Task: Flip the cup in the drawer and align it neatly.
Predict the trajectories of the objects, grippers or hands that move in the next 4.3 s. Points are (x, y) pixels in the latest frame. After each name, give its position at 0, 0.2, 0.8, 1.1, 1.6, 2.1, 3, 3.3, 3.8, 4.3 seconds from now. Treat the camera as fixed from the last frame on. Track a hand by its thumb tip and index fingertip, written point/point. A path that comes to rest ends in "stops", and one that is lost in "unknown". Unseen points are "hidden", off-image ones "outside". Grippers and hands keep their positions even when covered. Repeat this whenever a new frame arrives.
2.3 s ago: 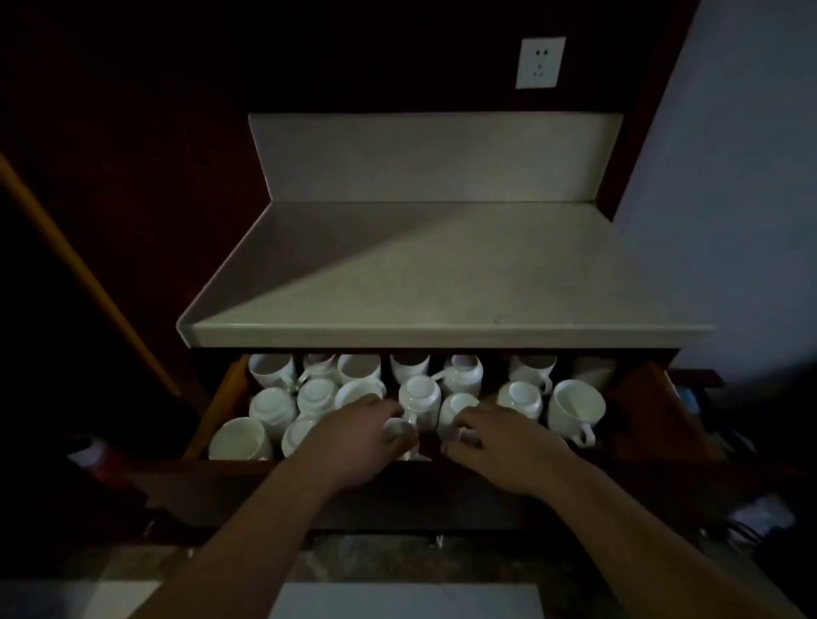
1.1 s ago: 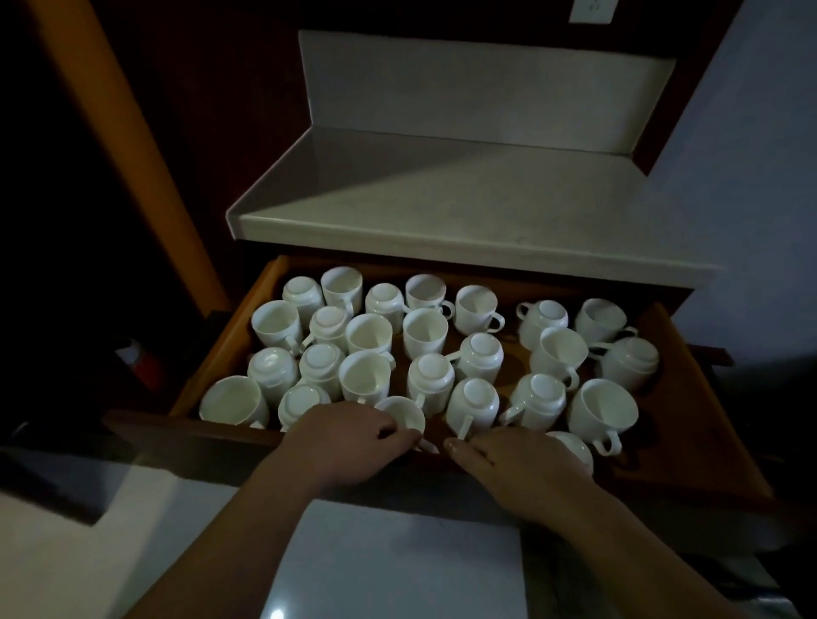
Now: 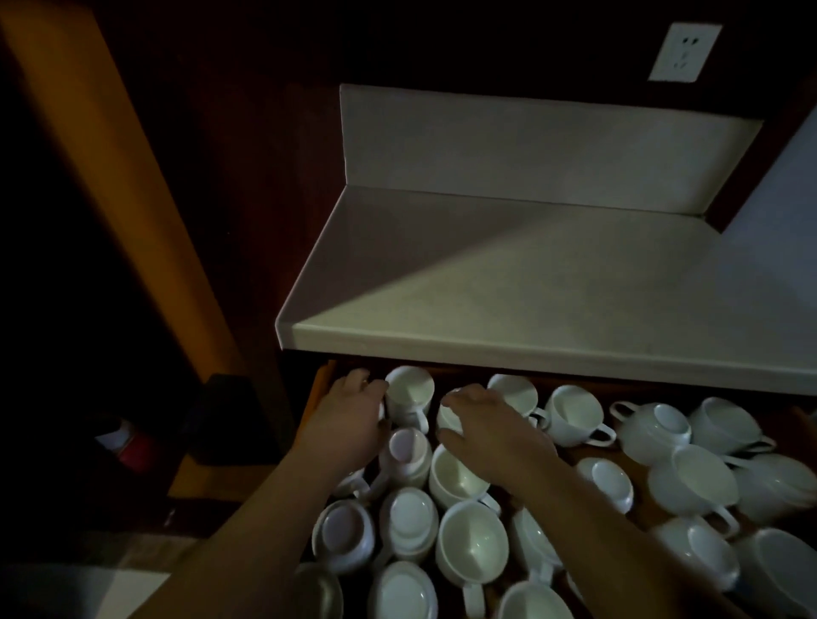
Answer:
white cup: (364, 408) (361, 408) (366, 420) (368, 428) (366, 428) (380, 403) (365, 408) (371, 411) (368, 393) (363, 392)
white cup: (410, 393) (410, 393) (410, 393) (407, 398) (420, 407) (434, 413) (448, 418) (449, 415) (435, 414) (416, 404)
white cup: (457, 413) (454, 416) (467, 434) (480, 435) (502, 438) stops
left hand: (387, 419)/(385, 391) (385, 411)/(374, 385) (380, 445)/(381, 404) (379, 463)/(391, 411) (384, 449)/(387, 404) (381, 388)/(363, 370) (354, 432)/(375, 364) (375, 439)/(380, 395) (360, 420)/(377, 394) (363, 414)/(376, 402)
right hand: (441, 427)/(446, 403) (439, 417)/(442, 392) (461, 428)/(455, 422) (403, 410)/(417, 371) (399, 414)/(426, 385) (410, 430)/(430, 375) (364, 434)/(381, 396) (380, 442)/(400, 385) (424, 428)/(447, 395) (417, 420)/(437, 405)

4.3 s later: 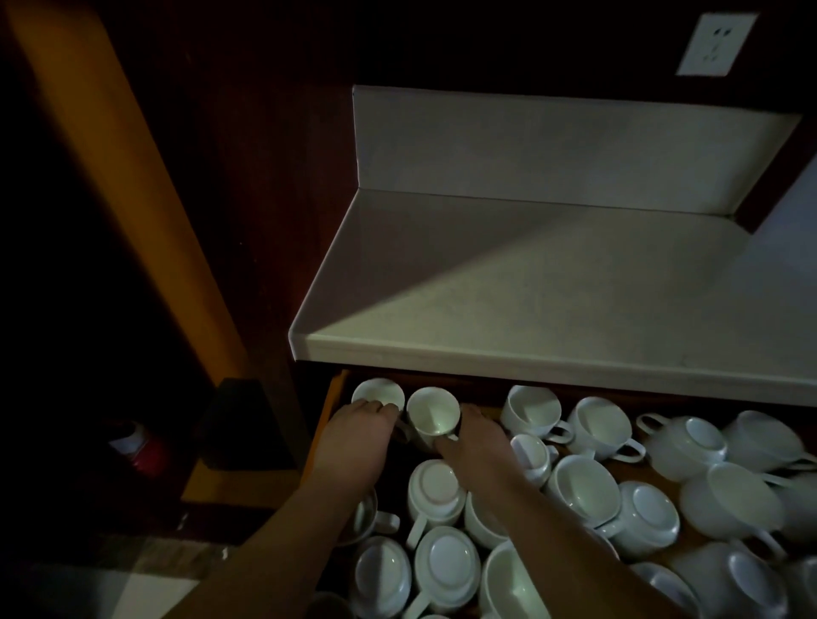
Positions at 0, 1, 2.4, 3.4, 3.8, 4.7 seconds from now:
white cup: (433, 416) (422, 402) stops
white cup: (529, 459) (529, 459) (530, 464) (543, 479) (528, 445) (513, 435)
white cup: (532, 411) (532, 411) (535, 410) (595, 442) (595, 446) (602, 446)
white cup: (600, 428) (600, 428) (600, 428) (670, 463) (669, 467) (666, 475)
left hand: (378, 427)/(391, 414) (383, 439)/(397, 423) (559, 461)/(539, 426) (536, 493)/(534, 439) (543, 455)/(504, 410) (407, 439)/(406, 433)
right hand: (434, 434)/(455, 418) (437, 420)/(444, 426) (572, 460)/(553, 420) (623, 461)/(614, 459) (617, 457)/(609, 460) (496, 453)/(530, 407)

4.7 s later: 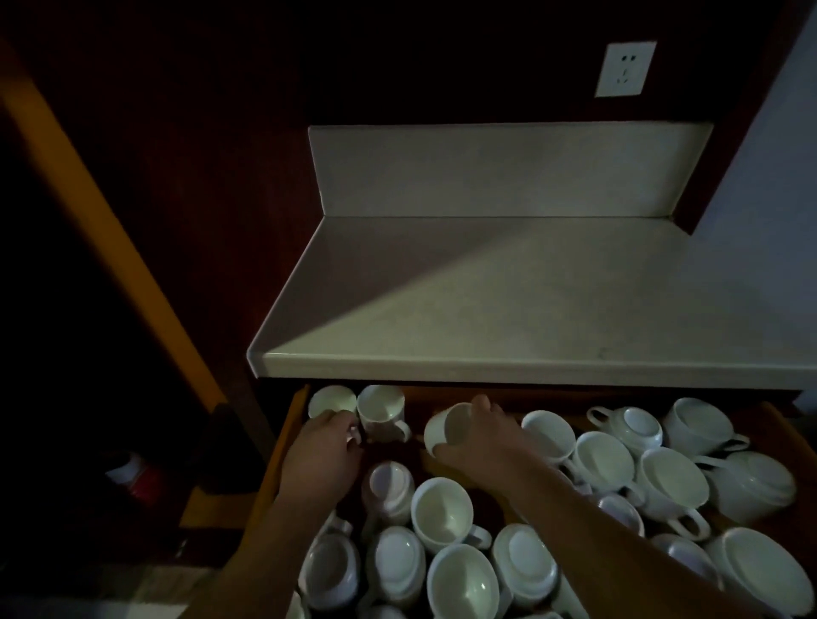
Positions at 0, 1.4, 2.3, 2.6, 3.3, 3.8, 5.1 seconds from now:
white cup: (451, 431) (429, 412) stops
white cup: (546, 438) (546, 438) (537, 437) (497, 415) (471, 414) stops
left hand: (357, 442)/(357, 437) (386, 437)/(392, 422) (429, 434)/(442, 405) (432, 431)/(437, 416) (427, 428)/(436, 417) (404, 428)/(408, 412) (337, 431)/(355, 399)
right hand: (434, 449)/(470, 405) (443, 427)/(452, 406) (531, 439)/(529, 444) (497, 425)/(491, 423) (489, 428)/(473, 410) (500, 424)/(482, 411) (459, 426)/(457, 410)

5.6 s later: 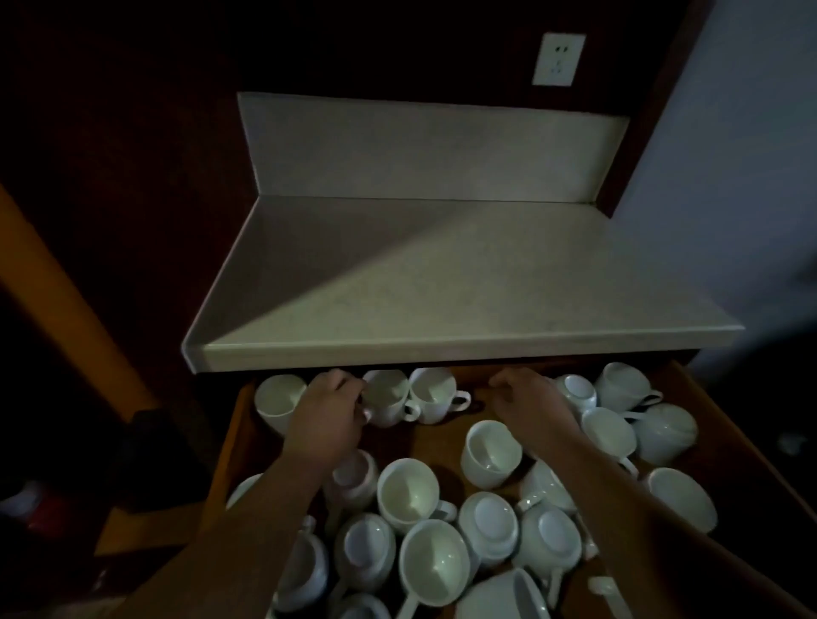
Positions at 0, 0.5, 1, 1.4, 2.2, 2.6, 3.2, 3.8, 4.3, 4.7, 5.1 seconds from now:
white cup: (490, 453) (513, 448) (515, 430) (508, 399) (499, 387) (498, 388) (498, 388) (496, 388) (488, 387) (481, 388) (480, 389)
white cup: (548, 425) (545, 425) (558, 411) (556, 409) (547, 398) (536, 393) (534, 388) (534, 385) stops
left hand: (355, 414)/(362, 393) (529, 452)/(521, 418) (521, 454)/(518, 409) (515, 409)/(532, 393) (481, 413)/(477, 396) (483, 406)/(478, 390) (454, 409)/(452, 380) (478, 411)/(487, 384) (485, 416)/(491, 408) (483, 417)/(492, 400) (483, 409)/(487, 401)
right hand: (498, 393)/(490, 386) (551, 445)/(550, 403) (556, 416)/(567, 384) (566, 428)/(564, 378) (548, 411)/(559, 378) (537, 408)/(548, 372) (532, 405)/(544, 364) (531, 406)/(545, 367) (535, 401)/(546, 371) (533, 396)/(542, 363) (535, 396)/(535, 359)

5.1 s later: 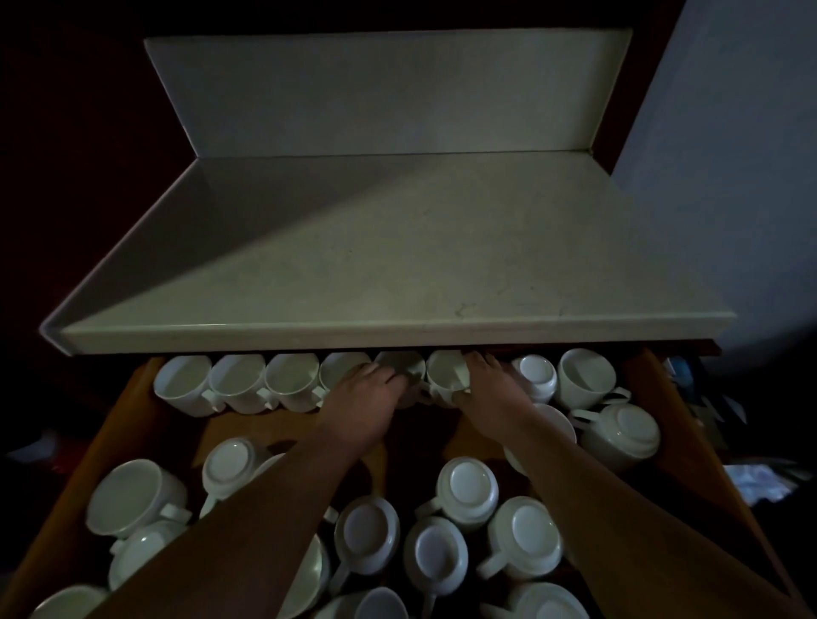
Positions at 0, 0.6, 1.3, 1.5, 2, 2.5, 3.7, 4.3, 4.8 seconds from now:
white cup: (534, 378) (534, 378) (534, 378) (534, 378) (533, 382) (532, 398) (555, 403) (542, 395) (532, 383)
left hand: (393, 401)/(401, 392) (354, 396)/(365, 365) (444, 401)/(448, 382) (451, 391)/(458, 377) (460, 389)/(464, 380) (499, 399)/(494, 406) (564, 414)/(542, 375) (556, 415)/(530, 346) (534, 400)/(537, 344)
right hand: (454, 389)/(466, 345) (476, 402)/(457, 386) (564, 401)/(564, 389) (537, 393)/(542, 361) (532, 388)/(531, 364) (522, 407)/(528, 372) (588, 435)/(584, 385) (588, 396)/(606, 355) (594, 394)/(605, 355)

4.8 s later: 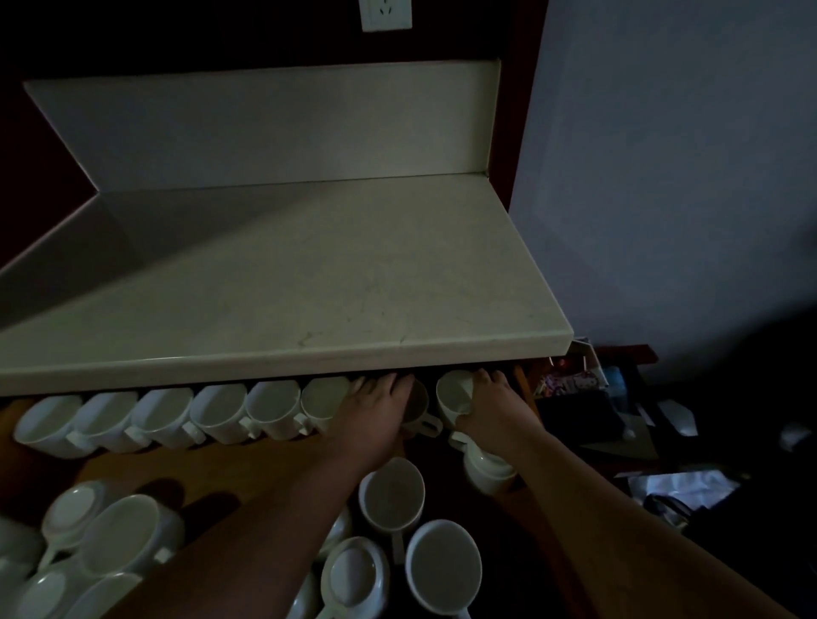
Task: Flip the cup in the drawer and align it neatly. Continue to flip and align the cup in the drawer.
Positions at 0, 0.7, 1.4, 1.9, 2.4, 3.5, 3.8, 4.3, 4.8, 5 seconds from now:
white cup: (408, 407) (401, 402) (382, 400) stops
white cup: (458, 396) (453, 396) (431, 396) (429, 395) (430, 394) (418, 401) stops
white cup: (77, 514) (77, 514) (77, 514) (77, 514) (77, 514) (77, 514) (72, 517) (108, 506) (176, 492) (180, 492)
left hand: (404, 425)/(409, 367) (390, 431)/(409, 407) (365, 423)/(378, 417) (349, 429)/(357, 397) (367, 413)/(364, 393) outside/(3, 455) outside/(8, 479) (22, 530)/(44, 504) outside/(25, 495) outside/(15, 512)
right hand: (460, 416)/(479, 375) (452, 416)/(471, 377) (428, 418)/(449, 379) (423, 413)/(445, 375) (426, 414)/(449, 377) (87, 469)/(120, 456) outside/(69, 481) (46, 531)/(100, 459) (117, 513)/(171, 444) (125, 512)/(177, 443)

